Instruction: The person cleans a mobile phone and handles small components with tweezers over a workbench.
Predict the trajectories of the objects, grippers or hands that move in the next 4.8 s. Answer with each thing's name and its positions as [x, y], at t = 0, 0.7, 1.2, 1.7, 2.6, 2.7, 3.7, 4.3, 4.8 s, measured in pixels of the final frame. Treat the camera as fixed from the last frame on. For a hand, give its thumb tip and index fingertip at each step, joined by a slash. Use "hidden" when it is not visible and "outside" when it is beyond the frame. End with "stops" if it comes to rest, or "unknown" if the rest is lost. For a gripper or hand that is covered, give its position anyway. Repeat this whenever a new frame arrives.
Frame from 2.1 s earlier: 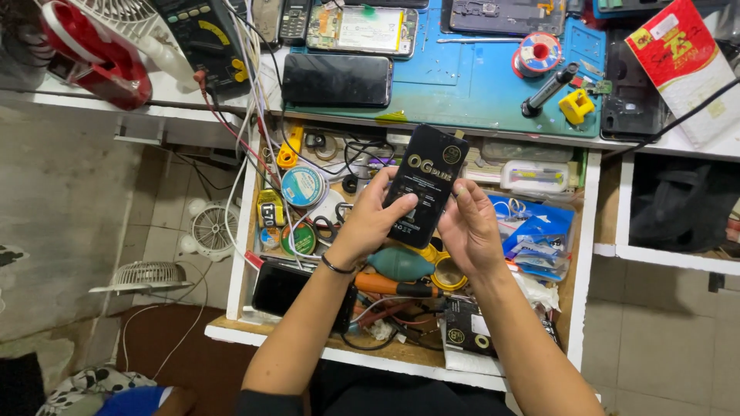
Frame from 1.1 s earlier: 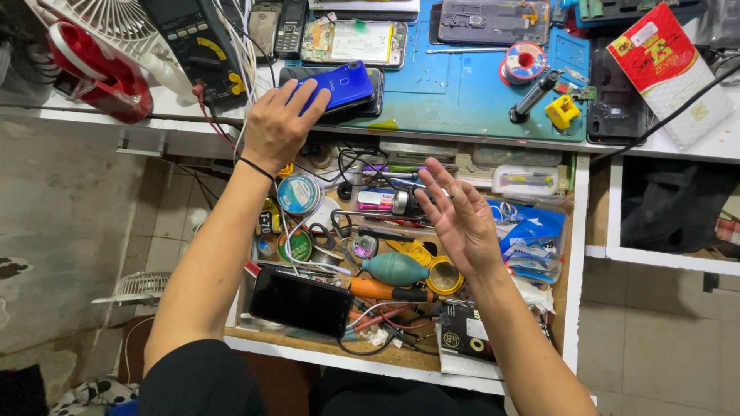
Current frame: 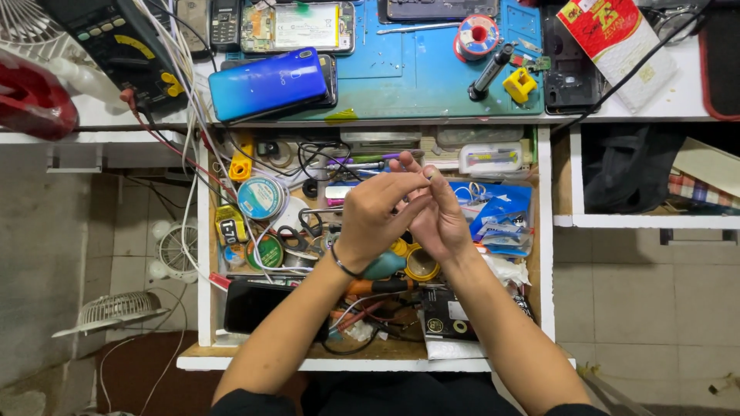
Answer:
left hand: [435, 197]/[433, 182] [418, 181]/[418, 177] [421, 189]/[419, 185] [418, 189]/[421, 183] [414, 187]/[415, 180] [412, 186]/[414, 180] [407, 193]/[410, 192] stops
right hand: [431, 175]/[424, 180] [428, 176]/[414, 170] [428, 180]/[419, 180] [430, 182]/[417, 183] [426, 182]/[415, 187] [424, 183]/[413, 193] [415, 192]/[413, 213] stops

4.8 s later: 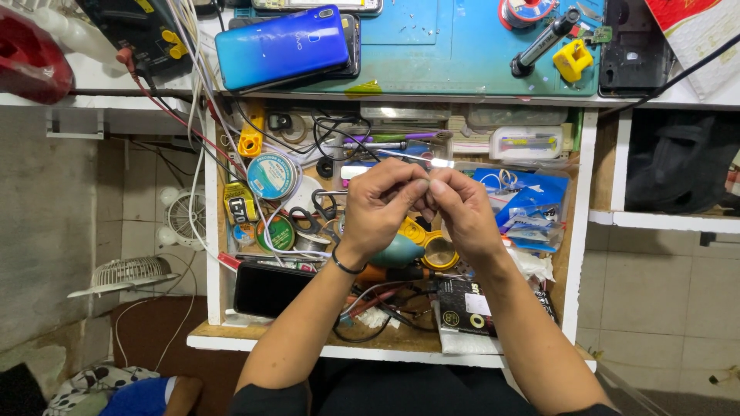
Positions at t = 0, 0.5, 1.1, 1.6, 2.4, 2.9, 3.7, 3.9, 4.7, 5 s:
left hand: [424, 179]/[429, 174] [422, 178]/[428, 173] [424, 177]/[430, 172] [423, 176]/[425, 169] [430, 179]/[435, 174] [433, 182]/[437, 177] [433, 175]/[432, 167] [436, 179]/[431, 157] [445, 198]/[439, 183] [431, 192]/[434, 172]
right hand: [434, 185]/[429, 204] [440, 182]/[428, 201] [457, 166]/[432, 179] [440, 179]/[427, 184] [437, 181]/[434, 191] [438, 184]/[432, 193] [443, 170]/[438, 166] [448, 168]/[441, 165] [446, 170]/[439, 172] [438, 182]/[427, 185]

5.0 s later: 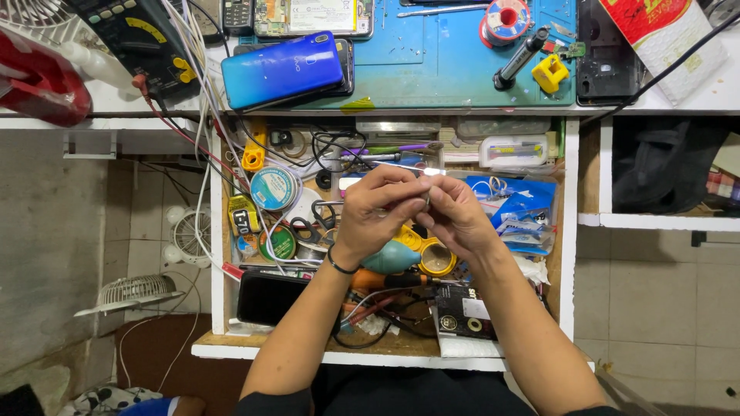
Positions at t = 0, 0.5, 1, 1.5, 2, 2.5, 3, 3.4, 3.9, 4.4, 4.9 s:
tiny phone component: [427, 196] [423, 189] [420, 182] [419, 183] hidden hidden hidden hidden hidden hidden hidden
black and silver syringe dispenser: [521, 58] [521, 58] [521, 58] [521, 58] [518, 46] [423, 160] [397, 179] [400, 181] [404, 176] [442, 192] [461, 199]
small black cap: hidden hidden hidden hidden hidden hidden hidden hidden hidden [428, 94] [488, 83]
left hand: [424, 198]/[426, 180] [425, 196]/[424, 183] [416, 182]/[418, 175] [417, 183]/[418, 173] [532, 56]/outside [448, 154]/[456, 127] [383, 156]/[381, 153] [403, 143]/[378, 150] [389, 136]/[375, 140] [423, 100]/[424, 92] [487, 90]/[488, 80]
right hand: [432, 191]/[422, 194] [428, 188]/[426, 198] [425, 186]/[427, 176] [422, 183]/[424, 177] [482, 143]/[481, 147] [410, 184]/[417, 180] [387, 208]/[389, 204] [389, 208]/[389, 206] [393, 206]/[393, 204] [411, 203]/[416, 200] [426, 206]/[430, 201]

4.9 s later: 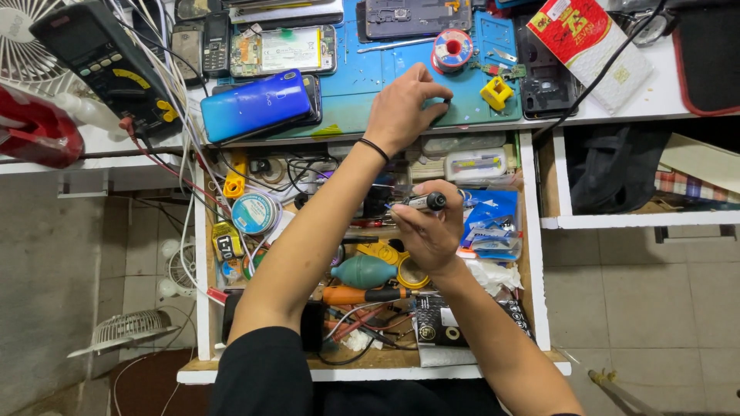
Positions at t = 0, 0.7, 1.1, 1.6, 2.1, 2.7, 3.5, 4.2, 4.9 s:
black and silver syringe dispenser: [423, 202] [431, 193] [406, 204] [410, 178] [411, 179] [421, 179] [432, 174] [443, 172] [428, 179]
small black cap: [446, 101] [431, 92] stops
black flanged end cap: hidden hidden hidden [393, 201] [391, 191] [401, 197] [369, 149] [423, 112] [423, 112]
left hand: [448, 106]/[449, 98] [385, 173]/[398, 135] [395, 218]/[388, 182] [406, 211]/[393, 181] [403, 201]/[386, 175] [404, 205]/[399, 182] [368, 160]/[369, 157] [418, 91]/[400, 103] [322, 225]/[322, 221]
right hand: [396, 212]/[398, 207] [400, 201]/[405, 197] [376, 212]/[382, 208] [409, 190]/[408, 194] [422, 175]/[419, 182] [425, 170]/[423, 176] [428, 174]/[427, 180] [419, 184]/[423, 185] [443, 170]/[440, 176]

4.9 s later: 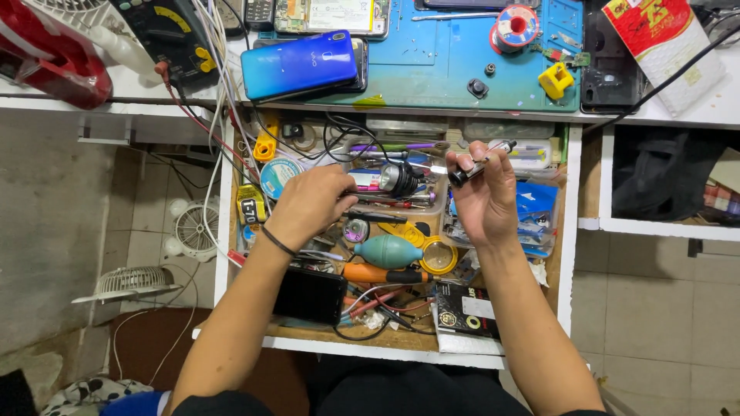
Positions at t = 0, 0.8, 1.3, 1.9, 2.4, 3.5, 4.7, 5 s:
black and silver syringe dispenser: [480, 163] [474, 167] [476, 167] [476, 168] [464, 174] [440, 224] stops
metal tweezers: hidden [376, 177] [373, 167] [355, 190] [420, 211] hidden hidden hidden
black and silver headlamp: [397, 178] [397, 178] [396, 184] [381, 191] [384, 200] stops
left hand: [350, 200]/[350, 196] [375, 196]/[383, 157] [399, 205]/[372, 186] [362, 200]/[376, 175] [415, 222]/[416, 218] [412, 234]/[416, 241] stops
right hand: [494, 156]/[489, 162] [499, 158]/[489, 161] [500, 158]/[489, 163] [503, 161]/[491, 164] [458, 188]/[456, 191] [394, 252]/[396, 250] stops

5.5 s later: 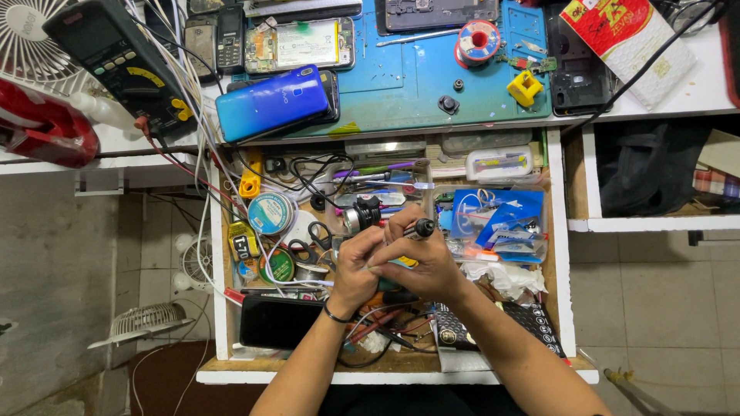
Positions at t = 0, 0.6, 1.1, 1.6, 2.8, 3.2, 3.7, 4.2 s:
black and silver syringe dispenser: [414, 231] [414, 231] [414, 231] [414, 231] [429, 205] [405, 209] [369, 103] [359, 98]
metal tweezers: hidden hidden hidden hidden [290, 189] [376, 207] [327, 81] [351, 69]
left hand: [389, 243]/[397, 247] [388, 243]/[397, 248] [388, 244]/[397, 245] [390, 246]/[398, 244] [314, 204]/[324, 201] [403, 226]/[399, 175] [373, 108]/[362, 91] [369, 96]/[359, 80]
right hand: [372, 264]/[373, 262] [372, 265]/[374, 263] [372, 265]/[374, 263] [372, 266]/[373, 264] [385, 221]/[387, 218] [371, 230]/[383, 230] [393, 205]/[398, 205] [401, 198]/[406, 197]

